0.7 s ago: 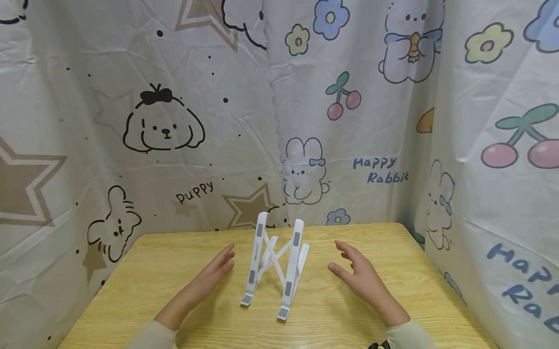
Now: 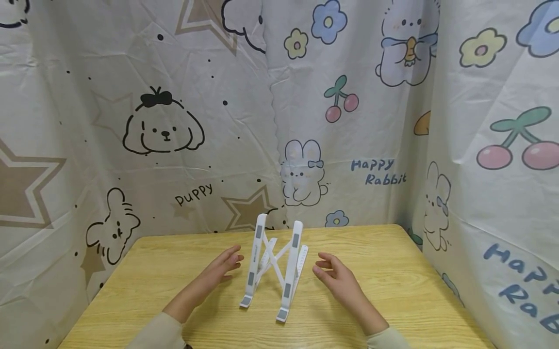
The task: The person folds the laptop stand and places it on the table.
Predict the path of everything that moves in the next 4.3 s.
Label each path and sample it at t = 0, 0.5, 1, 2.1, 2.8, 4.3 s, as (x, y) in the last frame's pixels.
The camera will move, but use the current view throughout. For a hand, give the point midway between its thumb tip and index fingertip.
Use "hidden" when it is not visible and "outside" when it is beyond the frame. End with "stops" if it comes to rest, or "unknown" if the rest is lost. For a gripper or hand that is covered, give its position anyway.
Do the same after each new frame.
white folding laptop stand: (273, 265) (273, 265) (273, 265) (272, 264) (276, 264) (286, 261)
left hand: (240, 248) (246, 250) (252, 256) (254, 261) (256, 262) (266, 266)
right hand: (313, 257) (305, 263) (296, 266) (290, 273) (294, 269) (306, 264)

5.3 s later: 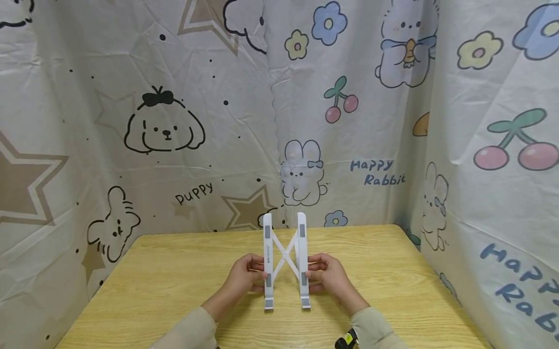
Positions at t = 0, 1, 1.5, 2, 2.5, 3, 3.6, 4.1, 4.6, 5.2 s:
left hand: (267, 265) (270, 264) (273, 262) (276, 262) (277, 262) (277, 264) (279, 277) (279, 281) (281, 285) (281, 286)
right hand: (304, 264) (296, 264) (293, 264) (290, 264) (289, 263) (290, 263) (301, 243) (295, 224) (290, 218) (286, 216)

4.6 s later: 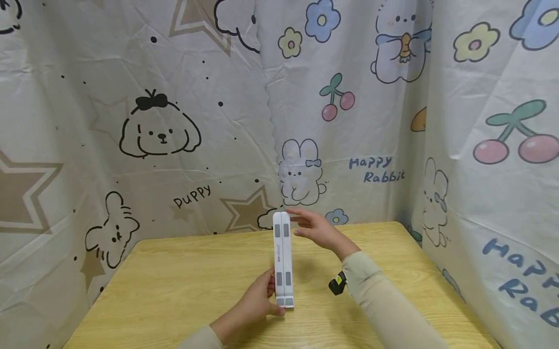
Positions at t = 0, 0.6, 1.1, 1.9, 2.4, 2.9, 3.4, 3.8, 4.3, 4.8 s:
white folding laptop stand: (283, 259) (282, 259) (286, 260) (290, 259) (294, 259) (295, 259) (297, 259) (300, 257) stops
left hand: (282, 286) (281, 287) (279, 283) (281, 281) (280, 280) (284, 283) (282, 282) (281, 277) (277, 273) (275, 268)
right hand: (289, 219) (284, 217) (289, 218) (295, 217) (305, 221) (307, 220) (310, 222) (315, 225) (317, 228) (319, 230)

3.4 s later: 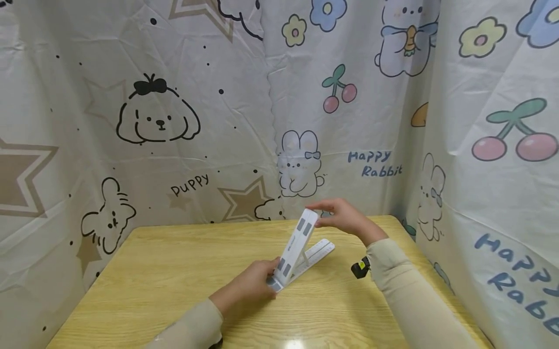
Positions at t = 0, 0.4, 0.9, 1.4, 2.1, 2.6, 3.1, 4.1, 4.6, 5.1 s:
left hand: (279, 272) (278, 268) (274, 263) (272, 259) (290, 242) (302, 234) (313, 227) (310, 227) (306, 228) (304, 227)
right hand: (309, 215) (313, 217) (315, 220) (317, 222) (329, 235) (337, 252) (340, 257) (338, 267) (336, 271) (333, 277)

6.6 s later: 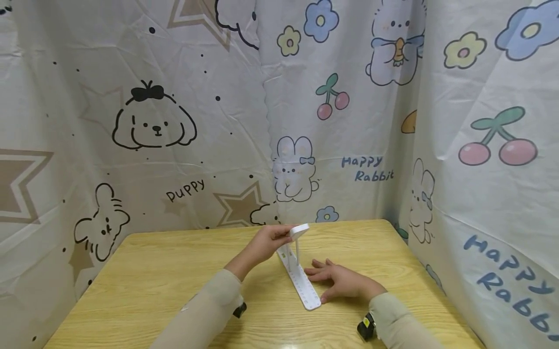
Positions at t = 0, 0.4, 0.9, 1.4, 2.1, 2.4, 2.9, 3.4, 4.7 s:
left hand: (295, 232) (289, 233) (285, 233) (283, 232) (281, 232) (281, 231) (274, 245) (277, 257) (279, 260)
right hand: (311, 285) (304, 284) (296, 283) (291, 282) (290, 276) (293, 265) (292, 258) stops

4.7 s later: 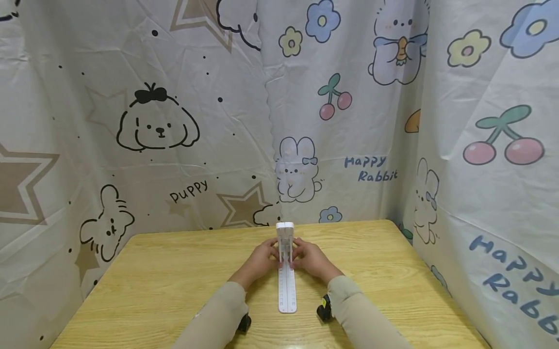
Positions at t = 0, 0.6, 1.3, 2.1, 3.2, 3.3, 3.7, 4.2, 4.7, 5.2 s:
white folding laptop stand: (286, 255) (285, 253) (285, 257) (285, 258) (285, 263) (285, 265) (285, 267) (286, 270) stops
left hand: (282, 261) (281, 255) (280, 250) (278, 247) (279, 247) (279, 247) (280, 250) (279, 254) stops
right hand: (291, 260) (289, 254) (286, 250) (289, 244) (289, 246) (288, 246) (288, 249) (288, 252) (288, 255) (288, 257)

